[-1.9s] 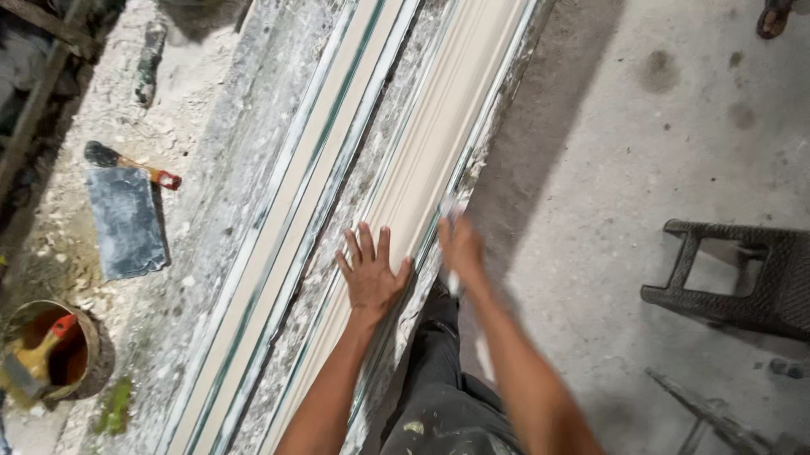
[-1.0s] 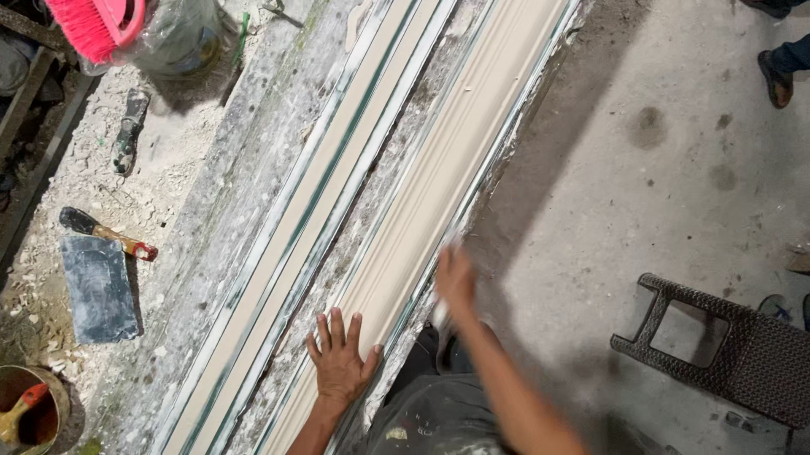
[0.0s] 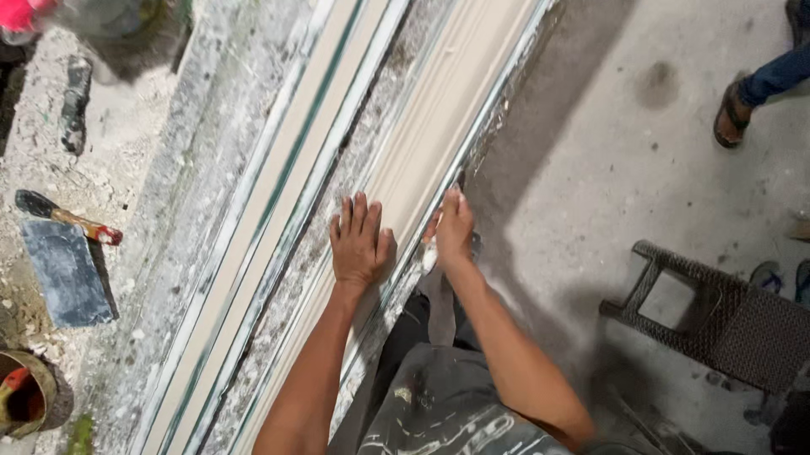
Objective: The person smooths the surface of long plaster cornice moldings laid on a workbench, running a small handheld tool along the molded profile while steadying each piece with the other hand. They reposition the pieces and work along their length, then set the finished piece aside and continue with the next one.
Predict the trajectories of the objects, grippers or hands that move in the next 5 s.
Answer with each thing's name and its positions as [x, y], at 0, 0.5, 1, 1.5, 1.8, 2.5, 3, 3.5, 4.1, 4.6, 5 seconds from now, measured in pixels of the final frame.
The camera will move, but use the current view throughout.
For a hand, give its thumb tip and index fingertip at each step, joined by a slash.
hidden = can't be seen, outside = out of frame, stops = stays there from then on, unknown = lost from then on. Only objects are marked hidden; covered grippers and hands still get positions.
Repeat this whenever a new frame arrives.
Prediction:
small plaster-covered scraper: [440, 227] [466, 195] [424, 281] [432, 276] [437, 261] [440, 267] [441, 242] [425, 275] [436, 244] [511, 110] [511, 112]
left hand: [384, 232]/[374, 204] [388, 232]/[378, 204] [389, 230]/[379, 203] [391, 233]/[380, 205] [389, 232]/[378, 202] [387, 230]/[377, 202] [387, 231]/[375, 202] [387, 232]/[376, 204] [388, 231]/[378, 203] [396, 209]/[377, 183] [467, 74]/[450, 41]
right hand: [445, 203]/[434, 214] [482, 168]/[467, 178] [439, 255]/[430, 265] [444, 247]/[433, 250] [451, 227]/[438, 236] [448, 244]/[437, 255] [455, 216]/[443, 224] [437, 239]/[426, 246] [432, 220]/[442, 207] [503, 88]/[498, 102] [505, 78]/[507, 85]

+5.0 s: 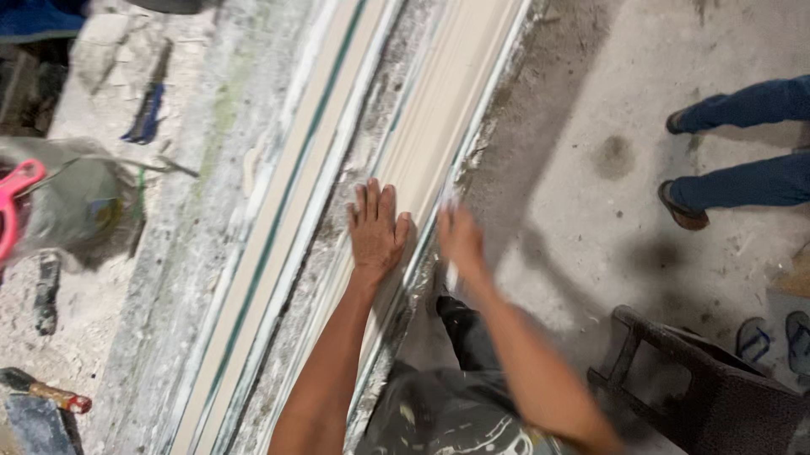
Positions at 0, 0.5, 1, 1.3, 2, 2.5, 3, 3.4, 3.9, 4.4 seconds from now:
small plaster-covered scraper: [452, 238] [464, 215] [447, 254] [479, 174] [477, 187] [521, 71] [486, 157] [489, 144] [535, 59] outside
left hand: [405, 214]/[387, 186] [401, 220]/[386, 193] [404, 222]/[388, 196] [403, 221]/[388, 194] [402, 218]/[391, 192] [399, 225]/[386, 197] [450, 99]/[430, 72] [450, 100]/[434, 74] [460, 95]/[441, 74] [455, 99]/[432, 75]
right hand: [442, 211]/[448, 211] [463, 184]/[457, 192] [438, 214]/[444, 217] [467, 130]/[471, 145] [467, 143]/[475, 143] [506, 37]/[507, 60] [479, 125]/[484, 121] [482, 99]/[486, 97] [527, 21]/[532, 40] outside

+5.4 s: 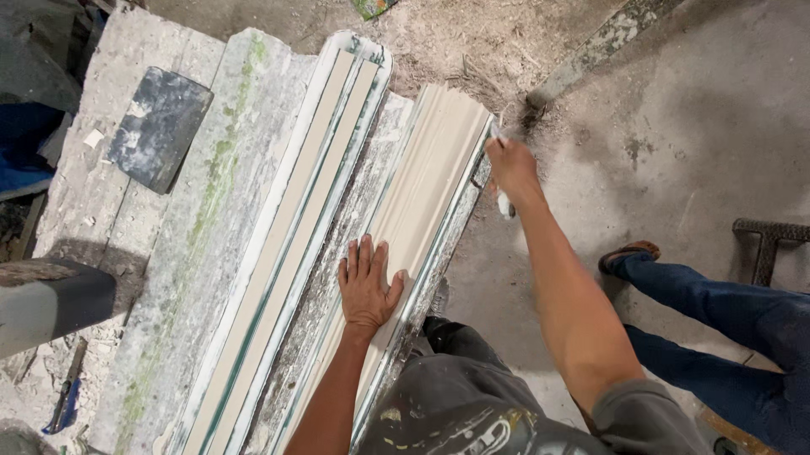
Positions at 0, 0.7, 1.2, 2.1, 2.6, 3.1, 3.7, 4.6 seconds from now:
small plaster-covered scraper: [501, 171] [469, 262] [547, 140] [511, 218] [537, 161] [518, 155] [485, 147] [542, 86]
left hand: [399, 274]/[380, 244] [401, 274]/[383, 244] [401, 274]/[383, 244] [407, 259]/[391, 231] [390, 279]/[373, 255] [435, 155]/[403, 139] [435, 146]/[404, 133] [403, 137]/[379, 129]
right hand: [488, 149]/[490, 152] [479, 209]/[467, 226] [553, 111]/[538, 127] [498, 190]/[495, 196] [513, 135]/[516, 140] [508, 145]/[506, 153] [491, 143]/[489, 153] [542, 97]/[539, 98]

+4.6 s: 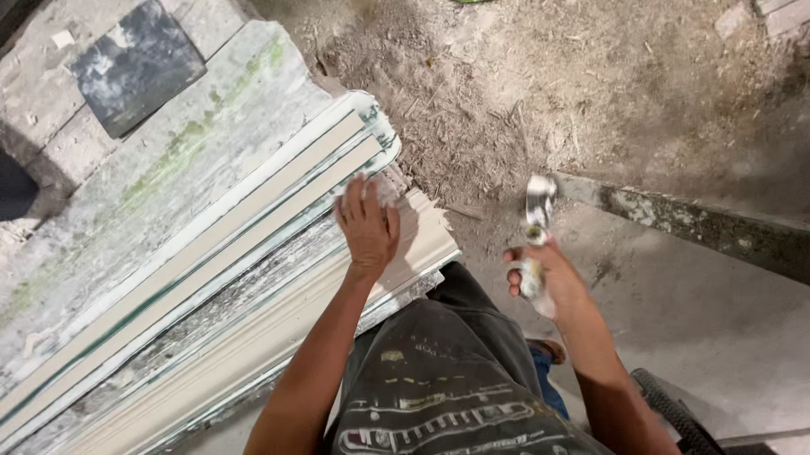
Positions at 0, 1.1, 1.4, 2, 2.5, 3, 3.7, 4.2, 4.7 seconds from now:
small plaster-covered scraper: [535, 240] [427, 118] [433, 119] [438, 119] [430, 130] [421, 109] [494, 158] [483, 337] [454, 293]
left hand: [389, 205]/[373, 182] [393, 198]/[368, 175] [393, 195]/[370, 173] [387, 202]/[363, 178] [383, 206]/[358, 183] [381, 207]/[357, 184] [381, 207]/[355, 184] [379, 202]/[351, 186] [422, 214]/[380, 188]
right hand: [526, 254]/[528, 244] [411, 119]/[414, 116] [419, 105]/[422, 110] [423, 126]/[424, 135] [413, 135]/[413, 135] [399, 124]/[402, 134] [481, 150]/[481, 152] [447, 358]/[470, 325] [456, 316]/[455, 297]

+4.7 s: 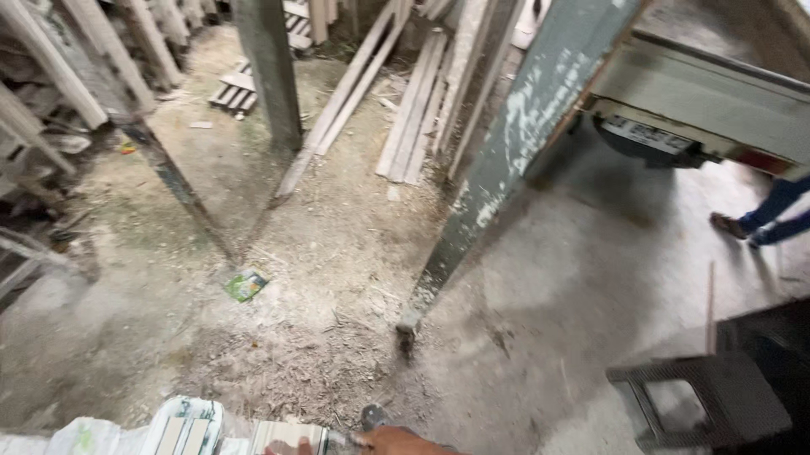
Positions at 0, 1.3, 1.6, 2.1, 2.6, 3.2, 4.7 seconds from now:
small plaster-covered scraper: [352, 440] [322, 414] [302, 414] [292, 423] [262, 400] [284, 390] [302, 370]
wide ridged cream cornice molding: [289, 440] [289, 440] [289, 440] [289, 440] [289, 440] [289, 440] outside
left hand: [288, 415]/[242, 431] [345, 438]/[280, 435] [346, 445]/[282, 439] outside/[280, 449] [334, 448]/[280, 448] outside outside
right hand: [364, 452]/[360, 444] [323, 411]/[333, 413] [314, 409]/[321, 409] [299, 418]/[304, 420] [259, 402]/[259, 393] [287, 398]/[276, 386] [280, 395]/[302, 383]

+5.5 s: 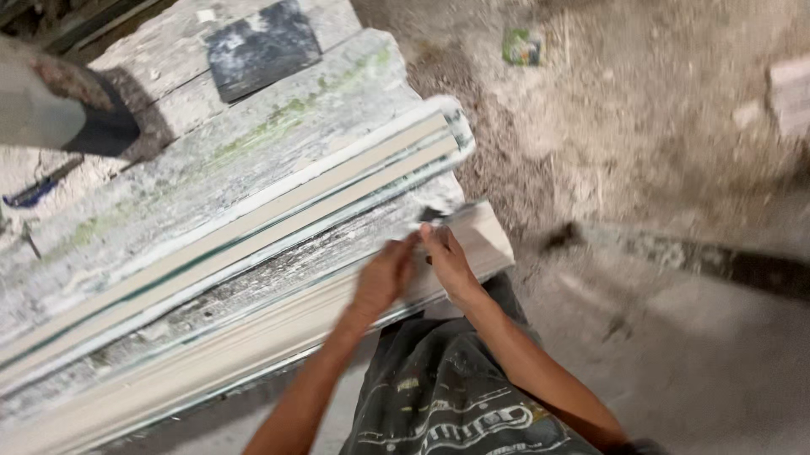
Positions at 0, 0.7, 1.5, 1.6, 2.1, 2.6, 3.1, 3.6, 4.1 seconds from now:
small plaster-covered scraper: [429, 227] [390, 226] [518, 254] [525, 245] [529, 196] [516, 203] [492, 182] [484, 153] [412, 180]
wide ridged cream cornice molding: [266, 335] [366, 296] [320, 313] [320, 313] [273, 319] [283, 301] [249, 310] [157, 376] [157, 376]
left hand: [407, 261]/[413, 234] [383, 243]/[376, 232] [489, 270]/[487, 252] [503, 291]/[498, 257] [460, 227]/[444, 213] [466, 273]/[429, 232] [443, 276]/[402, 219] [434, 261]/[372, 218] [445, 252]/[377, 239]
right hand: [432, 232]/[426, 233] [483, 294]/[488, 286] [502, 254]/[485, 254] [520, 246]/[500, 246] [506, 207]/[515, 215] [495, 212]/[505, 213] [472, 194]/[481, 194] [477, 157]/[485, 148] [421, 184]/[435, 182]

